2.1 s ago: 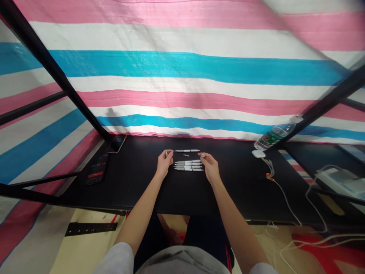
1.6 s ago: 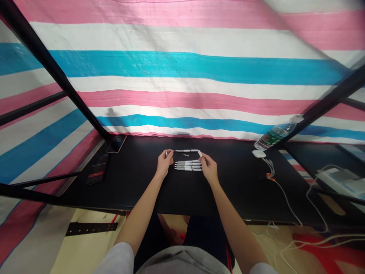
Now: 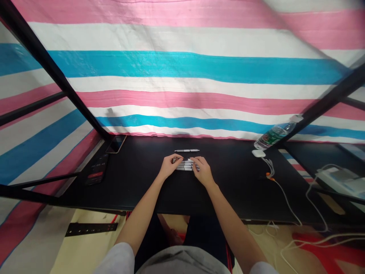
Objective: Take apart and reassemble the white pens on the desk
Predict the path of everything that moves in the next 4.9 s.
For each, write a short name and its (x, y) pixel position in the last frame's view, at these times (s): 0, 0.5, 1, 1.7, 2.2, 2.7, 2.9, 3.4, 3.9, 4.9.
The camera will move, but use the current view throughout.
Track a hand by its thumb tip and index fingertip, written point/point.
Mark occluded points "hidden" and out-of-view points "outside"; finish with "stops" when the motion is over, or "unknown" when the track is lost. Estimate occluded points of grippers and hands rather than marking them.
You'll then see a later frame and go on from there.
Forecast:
left hand: (183, 159)/(183, 159) (184, 161)/(184, 161) (183, 159)/(184, 158) (179, 155)/(179, 155) (180, 156)/(181, 156) (181, 158)/(182, 157) (184, 160)/(184, 159) (175, 151)/(178, 152) (178, 154)/(176, 154) (177, 153)/(176, 151)
right hand: (195, 163)/(188, 158) (190, 165)/(185, 160) (192, 163)/(188, 161) (193, 161)/(191, 160) (193, 162)/(190, 160) (192, 162)/(189, 161) (191, 163)/(188, 161) (198, 159)/(195, 156) stops

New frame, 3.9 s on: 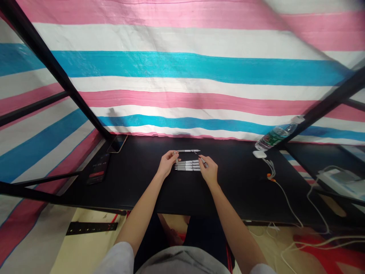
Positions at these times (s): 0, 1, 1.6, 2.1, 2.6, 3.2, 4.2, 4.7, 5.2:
white pen: (201, 161) (202, 161) (201, 161) (200, 160) (197, 164) (192, 163) (192, 156) stops
gray pen grip section: (174, 155) (176, 153) (179, 153) (181, 153) (182, 158) (185, 160) (183, 156) stops
left hand: (179, 154)/(177, 154) (178, 153)/(177, 152) (181, 157)/(179, 155) (181, 155)/(179, 155) (182, 157)/(182, 157) (184, 159)/(185, 158) (182, 157)/(182, 154) stops
right hand: (201, 158)/(198, 156) (200, 159)/(197, 157) (200, 159)/(197, 157) (199, 159)/(196, 157) (194, 162)/(191, 160) (193, 163)/(191, 163) (201, 156)/(200, 157) (203, 155)/(202, 155) (204, 155)/(203, 155)

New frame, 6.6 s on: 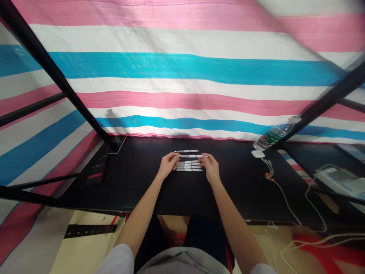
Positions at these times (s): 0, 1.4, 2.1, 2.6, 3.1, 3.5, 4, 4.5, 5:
white pen: (192, 156) (198, 156) (201, 157) (199, 156) (190, 156) (188, 159) stops
gray pen grip section: (184, 156) (189, 156) (192, 157) (190, 156) (181, 156) (180, 159) hidden hidden hidden
left hand: (179, 155)/(180, 157) (180, 155)/(181, 157) (172, 150)/(175, 155) (180, 155)/(180, 155) (177, 156)/(178, 157) (177, 159)/(178, 160) (186, 171)/(188, 161) (181, 159)/(183, 156) (172, 153)/(175, 153)
right hand: (203, 155)/(202, 155) (210, 153)/(206, 153) (216, 154)/(211, 157) (214, 154)/(207, 154) (202, 157)/(200, 154) (199, 161)/(196, 156) (198, 161)/(195, 158) (200, 157)/(198, 153) (191, 152)/(188, 152)

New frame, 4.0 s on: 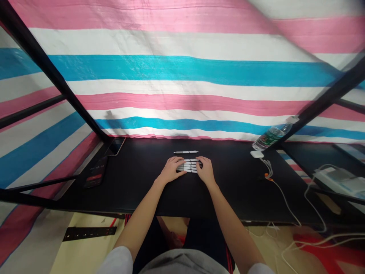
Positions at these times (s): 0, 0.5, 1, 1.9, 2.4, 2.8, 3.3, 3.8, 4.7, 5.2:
white pen: (186, 152) (186, 152) (185, 152) (191, 157) (189, 158) (191, 157) (192, 159) (189, 163) stops
gray pen grip section: hidden hidden (178, 151) (183, 157) (182, 157) (180, 156) (178, 157) hidden hidden hidden
left hand: (186, 172)/(187, 162) (180, 160)/(182, 157) (171, 154)/(174, 154) (179, 157)/(180, 158) (180, 158)/(181, 155) (179, 157)/(180, 155) (178, 156)/(178, 158) (180, 157)/(177, 163) stops
right hand: (198, 162)/(195, 159) (199, 158)/(197, 154) (190, 153)/(188, 153) (199, 156)/(195, 156) (199, 157)/(196, 159) (197, 159)/(195, 157) (193, 161)/(191, 159) (192, 163)/(187, 162) (188, 164)/(184, 159) (188, 164)/(184, 160)

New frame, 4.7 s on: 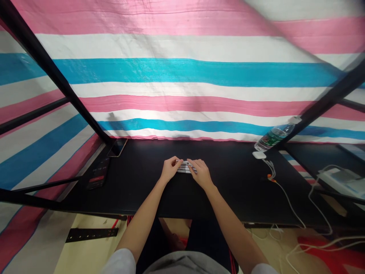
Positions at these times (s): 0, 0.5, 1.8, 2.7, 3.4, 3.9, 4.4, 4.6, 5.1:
white pen: (191, 165) (191, 165) (197, 164) (194, 164) (203, 160) (204, 161) (200, 160) (199, 158) (195, 163)
left hand: (183, 160)/(180, 165) (183, 160)/(180, 166) (167, 151)/(170, 153) (182, 159)/(182, 158) (174, 153)/(173, 155) stops
right hand: (190, 165)/(186, 161) (190, 165)/(186, 161) (196, 163)/(190, 158) (191, 164)/(188, 159) (203, 156)/(200, 153) (202, 157)/(202, 156) (198, 160)/(197, 158) (198, 160)/(195, 154) (196, 163)/(190, 158)

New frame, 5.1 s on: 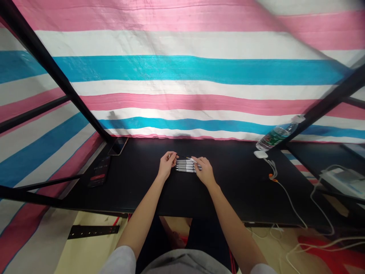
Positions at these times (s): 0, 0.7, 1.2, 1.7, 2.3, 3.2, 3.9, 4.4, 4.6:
left hand: (176, 153)/(176, 154) (185, 160)/(184, 162) (185, 161)/(185, 158) (179, 154)/(176, 161) (180, 155)/(179, 158) (183, 157)/(182, 158) (177, 153)/(181, 153) (179, 155)/(179, 156) (179, 156)/(178, 156)

